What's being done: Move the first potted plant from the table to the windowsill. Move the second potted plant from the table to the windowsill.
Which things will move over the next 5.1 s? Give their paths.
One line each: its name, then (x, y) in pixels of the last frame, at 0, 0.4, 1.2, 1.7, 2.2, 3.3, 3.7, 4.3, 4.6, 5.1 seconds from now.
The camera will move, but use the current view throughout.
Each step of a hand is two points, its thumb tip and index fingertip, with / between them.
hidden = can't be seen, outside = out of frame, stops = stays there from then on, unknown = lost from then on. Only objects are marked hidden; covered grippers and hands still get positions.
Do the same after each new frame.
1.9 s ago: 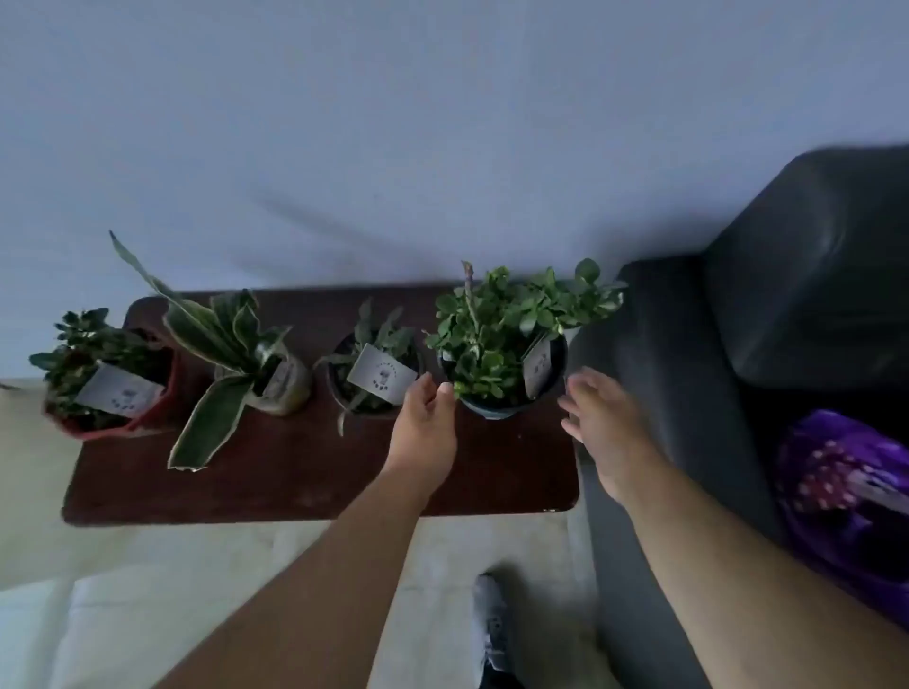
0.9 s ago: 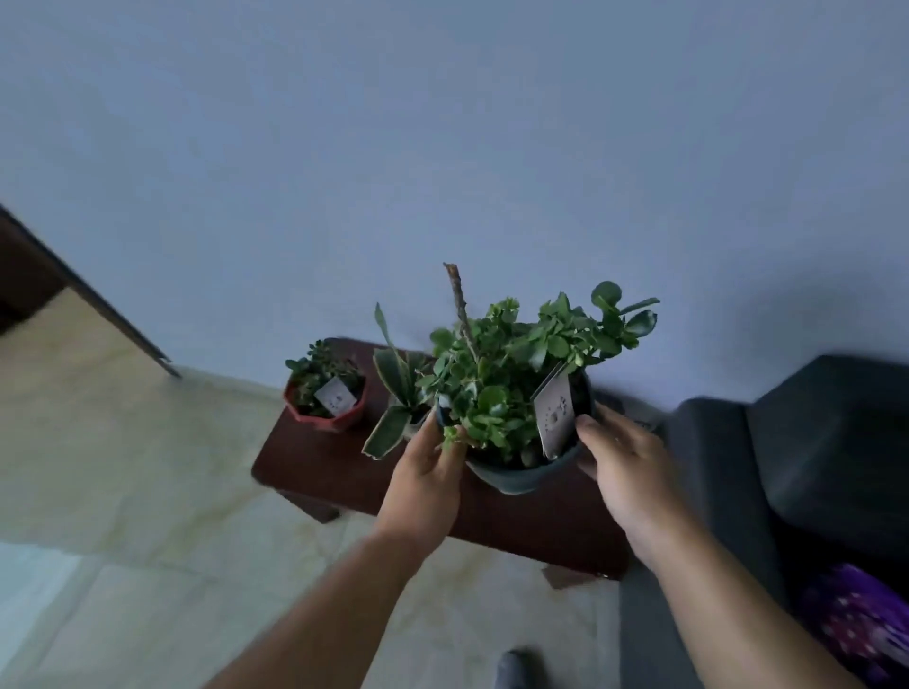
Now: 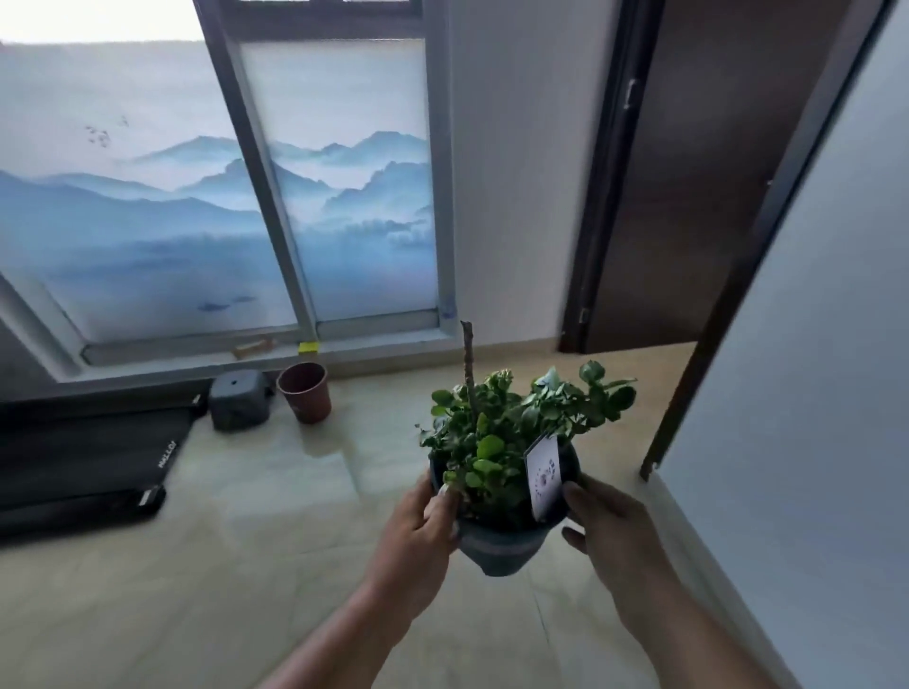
leafy plant in blue-gray pot: (503, 473) (420, 337) (354, 240) (336, 226) (322, 264) (325, 290) (324, 272) (324, 272) (324, 272) hidden
left hand: (456, 495)/(478, 478) (390, 364)/(398, 356) (342, 257)/(339, 247) (330, 252)/(327, 244) (319, 288)/(314, 290) (330, 321)/(324, 319) (326, 306)/(322, 312) (325, 194)/(324, 196) (357, 175)/(364, 175) (409, 218)/(430, 216)
right hand: (571, 490)/(558, 472) (462, 345)/(451, 335) (386, 258)/(378, 256) (363, 246)/(358, 247) (347, 280)/(343, 283) (348, 306)/(344, 309) (345, 292)/(349, 298) (352, 194)/(353, 198) (380, 184)/(390, 190) (407, 236)/(425, 250)

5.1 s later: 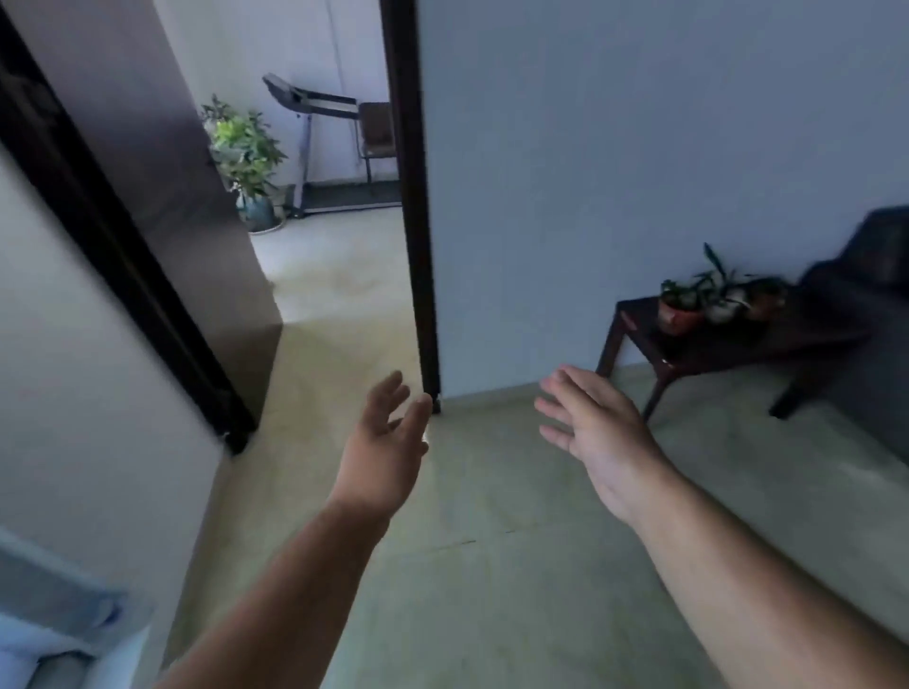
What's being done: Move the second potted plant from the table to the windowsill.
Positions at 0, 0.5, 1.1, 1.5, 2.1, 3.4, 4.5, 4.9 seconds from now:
small cactus in orange pot with black rim: (767, 297) (767, 297) (767, 297) (767, 297) (767, 297) (761, 287) (776, 204) (755, 234)
left hand: (430, 397)/(407, 370) (768, 326)/(737, 310) (831, 259)/(802, 255) outside/(882, 232) (874, 226)/(845, 227) (757, 286)/(740, 293) (775, 214)/(772, 213) (767, 244)/(755, 241)
right hand: (558, 377)/(556, 371) outside/(898, 344) outside outside outside (785, 287)/(777, 290) (789, 198)/(791, 210) (760, 224)/(761, 234)

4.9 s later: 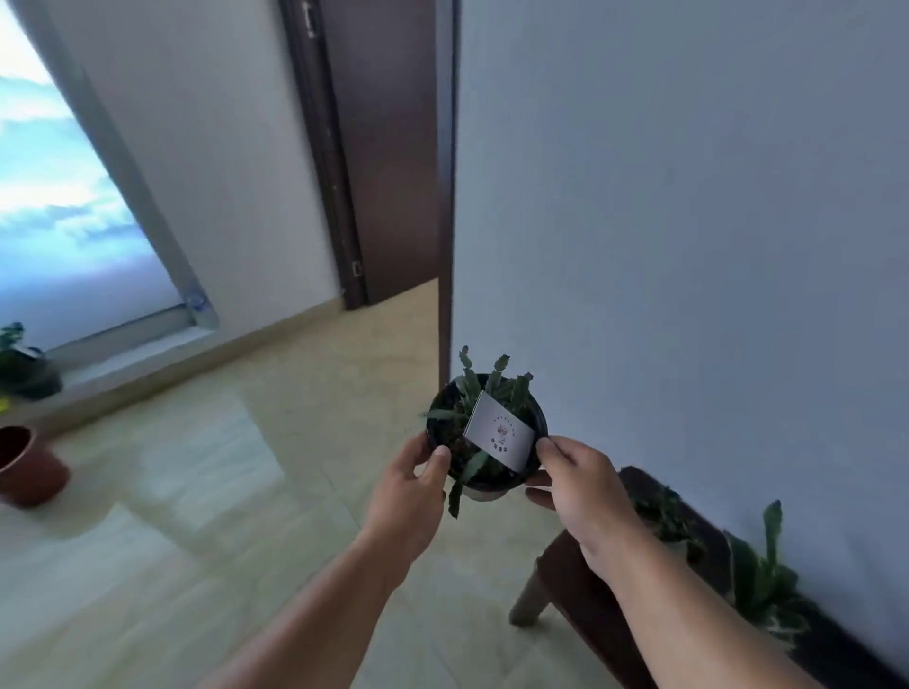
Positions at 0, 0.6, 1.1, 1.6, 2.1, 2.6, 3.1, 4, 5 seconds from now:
small cactus in orange pot with black rim: (486, 432) (144, 394) (77, 307) outside outside outside (28, 295) (83, 347) outside
left hand: (452, 448)/(462, 433) (93, 418)/(112, 402) (35, 316)/(51, 311) outside outside outside (9, 303)/(7, 291) (76, 357)/(74, 351) outside
right hand: (551, 446)/(526, 457) (199, 379)/(184, 395) (121, 292)/(114, 307) (26, 272)/(21, 283) (22, 254)/(8, 260) (34, 260)/(21, 265) (56, 293)/(44, 297) (103, 342)/(92, 344) (10, 206)/(36, 217)

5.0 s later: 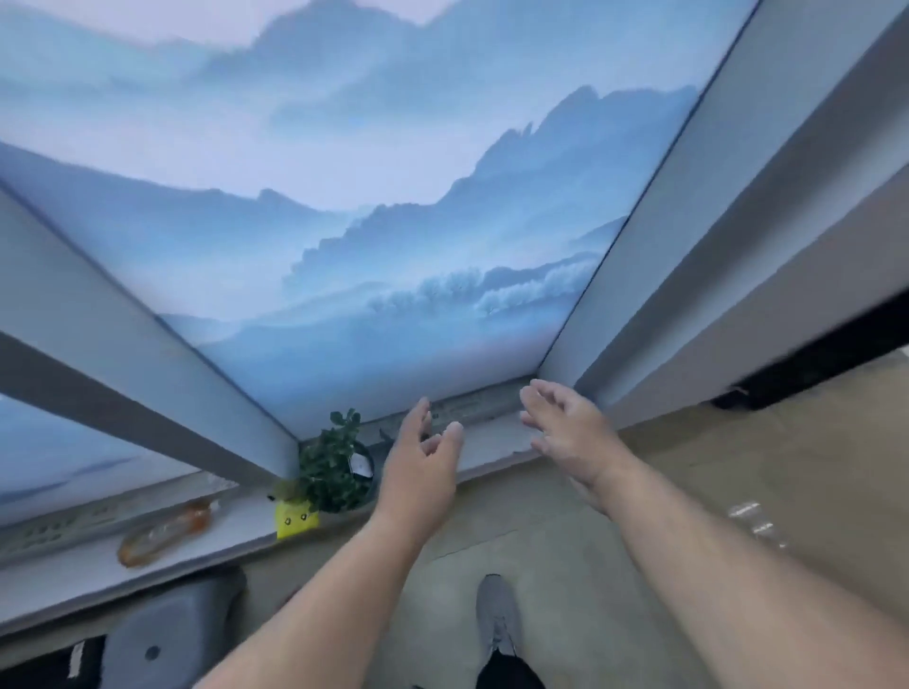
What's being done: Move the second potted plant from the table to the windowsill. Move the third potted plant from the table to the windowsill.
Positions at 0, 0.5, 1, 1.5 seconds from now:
left hand: (455, 419)/(422, 391) outside unknown
right hand: (514, 391)/(524, 385) outside unknown

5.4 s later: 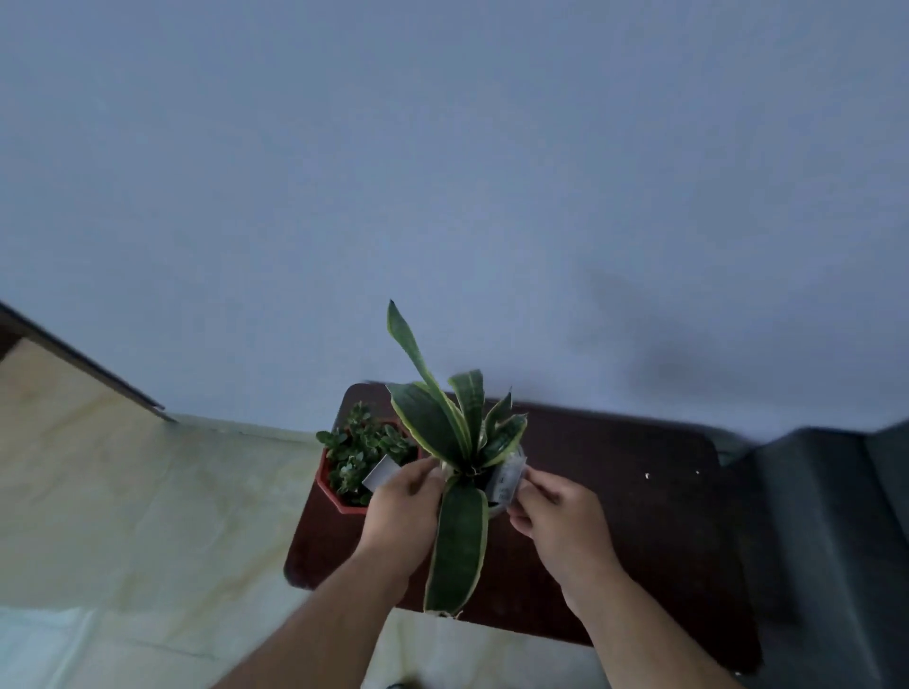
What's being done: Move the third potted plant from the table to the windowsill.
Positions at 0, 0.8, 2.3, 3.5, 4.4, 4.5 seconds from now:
snake plant in white pot: (470, 469) outside hidden outside outside outside
left hand: (443, 466)/(455, 463) outside unknown
right hand: (518, 486)/(503, 472) outside unknown

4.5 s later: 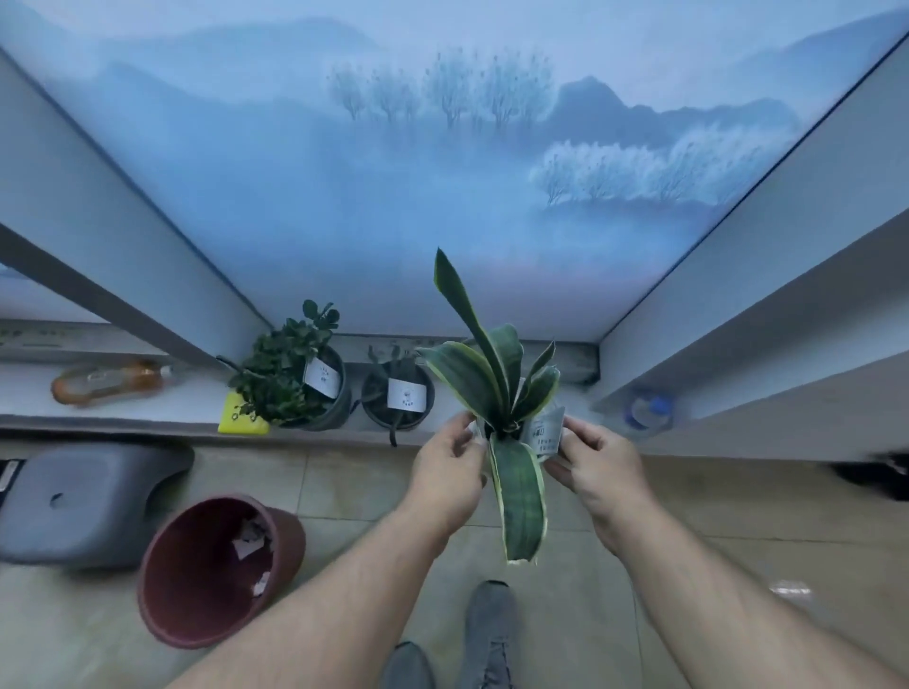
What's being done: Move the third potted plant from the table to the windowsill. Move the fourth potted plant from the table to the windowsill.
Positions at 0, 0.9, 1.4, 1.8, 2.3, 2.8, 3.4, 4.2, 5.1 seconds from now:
snake plant in white pot: (508, 430) (486, 403) (485, 400) (485, 400) (485, 400) hidden hidden hidden hidden
left hand: (480, 437)/(497, 404) (470, 418)/(481, 404) (465, 417)/(453, 396) (537, 313)/(517, 270) unknown
right hand: (556, 432)/(541, 418) (516, 405)/(507, 396) (531, 401)/(534, 393) (684, 328)/(676, 311) unknown

